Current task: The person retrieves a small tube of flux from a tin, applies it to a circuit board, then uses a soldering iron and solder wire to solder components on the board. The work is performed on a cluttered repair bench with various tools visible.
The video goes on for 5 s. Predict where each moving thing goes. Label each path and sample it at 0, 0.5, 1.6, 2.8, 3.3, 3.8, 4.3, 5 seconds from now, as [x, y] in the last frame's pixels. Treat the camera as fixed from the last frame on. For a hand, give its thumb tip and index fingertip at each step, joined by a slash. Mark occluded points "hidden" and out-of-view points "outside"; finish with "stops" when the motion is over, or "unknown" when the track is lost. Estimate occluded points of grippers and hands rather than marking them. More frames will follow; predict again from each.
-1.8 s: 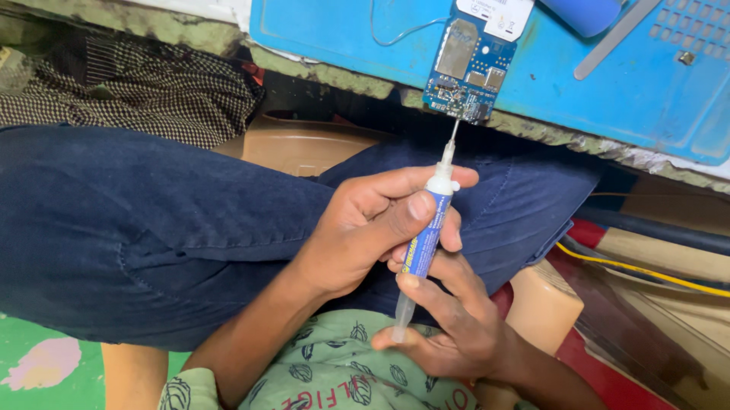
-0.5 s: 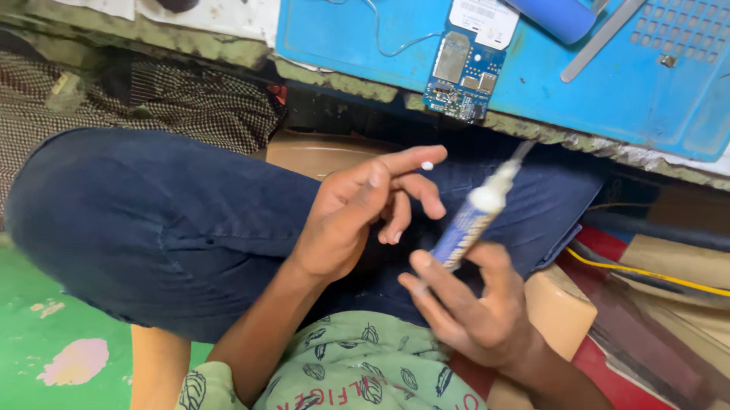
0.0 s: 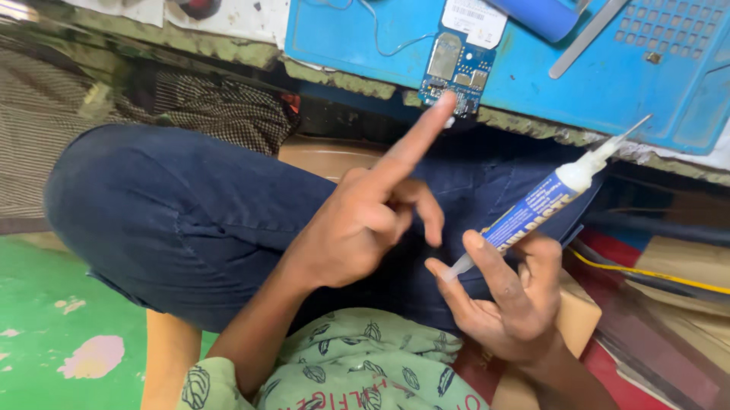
flux paste syringe with blue label: [538, 207] [515, 219] [646, 93] [387, 180] [378, 170] [365, 175] [379, 180] [400, 221]
clear plastic syringe plunger: [459, 268] [459, 279] [599, 202] [381, 276] [387, 268] [485, 257] hidden hidden
metal syringe needle tip: [627, 132] [596, 142] [711, 8] [361, 100] [364, 86] [392, 90] [409, 123] [443, 193]
left hand: [365, 222]/[427, 110] [447, 213]/[413, 99] [374, 180]/[374, 134] [392, 208]/[411, 145] [361, 182]/[390, 104] [336, 176]/[371, 100] [348, 186]/[392, 111] [363, 215]/[419, 139]
right hand: [443, 264]/[472, 235] [430, 276]/[458, 249] [525, 205]/[599, 136] [419, 257]/[456, 207] [429, 267]/[450, 245] [524, 240]/[559, 221] [639, 120]/outside [448, 180]/[456, 180]

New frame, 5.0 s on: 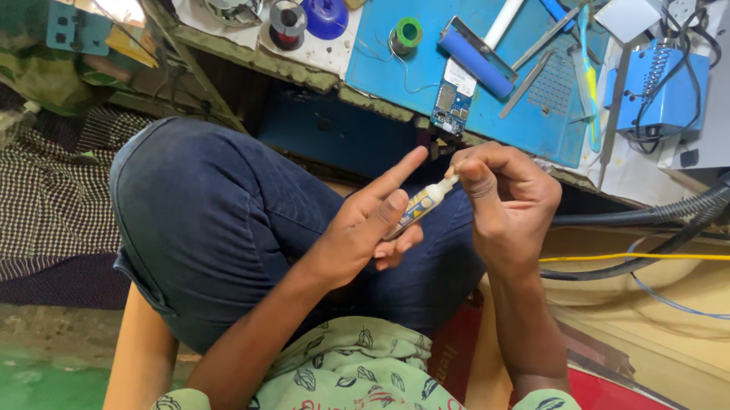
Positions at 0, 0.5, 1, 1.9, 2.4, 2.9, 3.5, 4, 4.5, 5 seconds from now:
flux paste syringe with blue label: [416, 207] [419, 196] [410, 206] [402, 205] [394, 226] [380, 177] [391, 174] [406, 186] [587, 121] [575, 100]
metal syringe needle tip: [455, 178] [464, 175] [461, 181] [559, 167] hidden hidden [567, 119] [544, 114] stops
left hand: [400, 196]/[421, 154] [416, 208]/[401, 151] [392, 177]/[418, 161] [377, 179]/[404, 161] [375, 191]/[407, 164] [362, 168]/[378, 144] [382, 188]/[382, 151] [409, 210]/[384, 144] [478, 217]/[485, 183] [422, 193]/[408, 189]
right hand: [464, 165]/[460, 171] [475, 162]/[473, 163] [467, 173]/[464, 172] [633, 159]/[615, 164] [537, 189]/[529, 179] [551, 116]/[565, 110] [572, 123]/[571, 110] [565, 152]/[571, 135] [568, 150]/[606, 130] [489, 198]/[499, 187]

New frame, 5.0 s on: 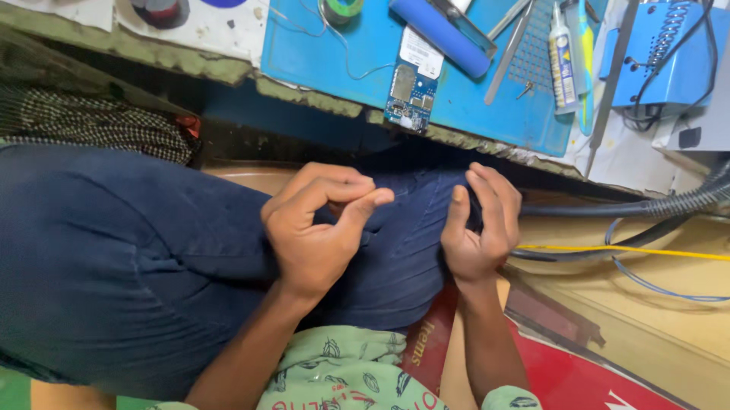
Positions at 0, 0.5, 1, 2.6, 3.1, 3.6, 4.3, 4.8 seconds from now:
yellow soldering iron: hidden hidden hidden [727, 267] [560, 236] [572, 256] [523, 168] [558, 193]
left hand: [380, 196]/[362, 193] [252, 210]/[180, 215] [188, 153]/[139, 157] [143, 134]/[137, 113] unknown
right hand: [461, 187]/[472, 175] [472, 178]/[481, 167] [679, 246]/[687, 201] outside [605, 235]/[622, 256] [635, 271]/[618, 257] [451, 212]/[506, 205] [467, 187]/[533, 210]

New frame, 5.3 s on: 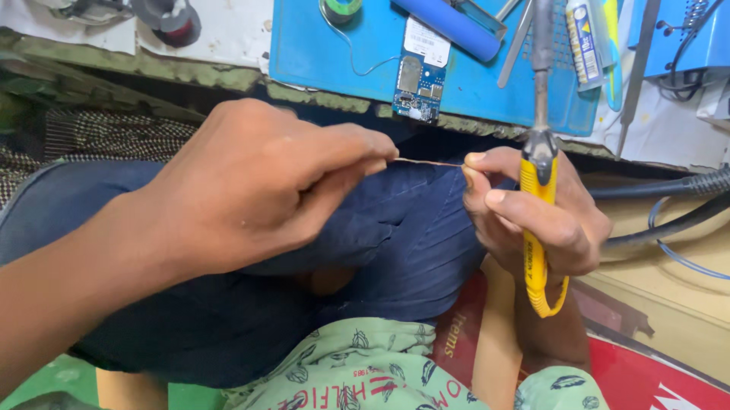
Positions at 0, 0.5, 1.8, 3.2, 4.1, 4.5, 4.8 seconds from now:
yellow soldering iron: [538, 177] [497, 116] [541, 233] [534, 242] [553, 247] [574, 231] [595, 231]
thin copper wire strand: [429, 163] [406, 120] [396, 131] [405, 139] stops
left hand: [366, 176]/[385, 154] [368, 126]/[360, 117] [356, 150]/[337, 146] [349, 166]/[342, 160] [359, 160]/[338, 155] [360, 160]/[340, 153] [345, 159]/[345, 154]
right hand: [471, 175]/[506, 192] [453, 131]/[468, 115] [565, 224]/[555, 221] [572, 244]/[558, 236] [610, 273]/[609, 246] [612, 278]/[625, 241] [631, 272]/[641, 241]

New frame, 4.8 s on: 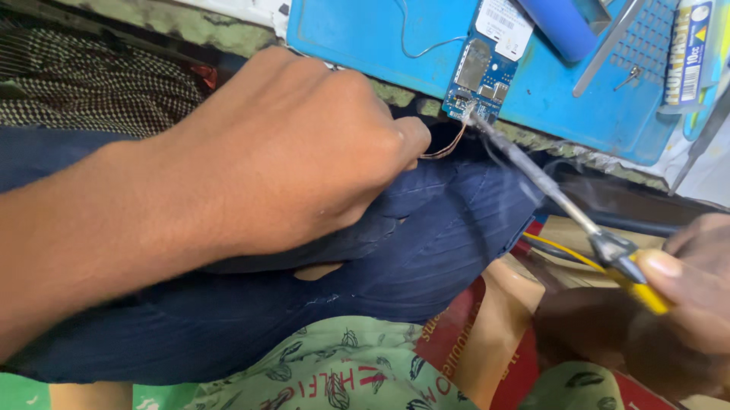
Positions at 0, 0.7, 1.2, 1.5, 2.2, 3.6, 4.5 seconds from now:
yellow soldering iron: [622, 264] [619, 276] [620, 275] [620, 271] [621, 270] [636, 207] [629, 195]
left hand: [365, 160]/[365, 152] [364, 166]/[363, 156] [366, 163]/[365, 151] [362, 165]/[363, 156] [397, 163]/[375, 142] unknown
right hand: [654, 318]/[670, 284] [621, 300]/[653, 280] [624, 289]/[659, 279] [636, 288]/[668, 272] [642, 285]/[661, 272] [707, 256]/[645, 202] [711, 218]/[634, 195]

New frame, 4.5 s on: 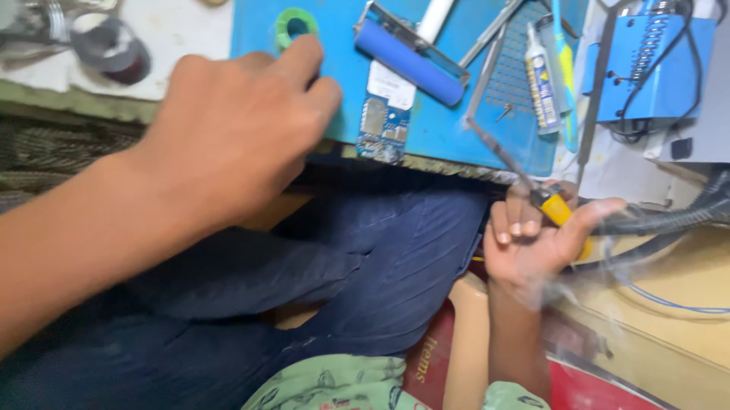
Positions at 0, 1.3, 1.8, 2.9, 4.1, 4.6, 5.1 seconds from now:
yellow soldering iron: [552, 205] [527, 211] [541, 214] [538, 212] [533, 208] [567, 211] [621, 250]
left hand: [295, 148]/[292, 109] [317, 110]/[336, 90] [350, 97]/[358, 77] [357, 95]/[362, 79] [361, 105]/[364, 84] [355, 84]/[364, 67] unknown
right hand: [620, 215]/[554, 204] [595, 214]/[525, 206] [588, 213]/[544, 209] [583, 213]/[540, 210] [581, 205]/[529, 209] [633, 217]/[569, 207] [708, 232]/[657, 247]

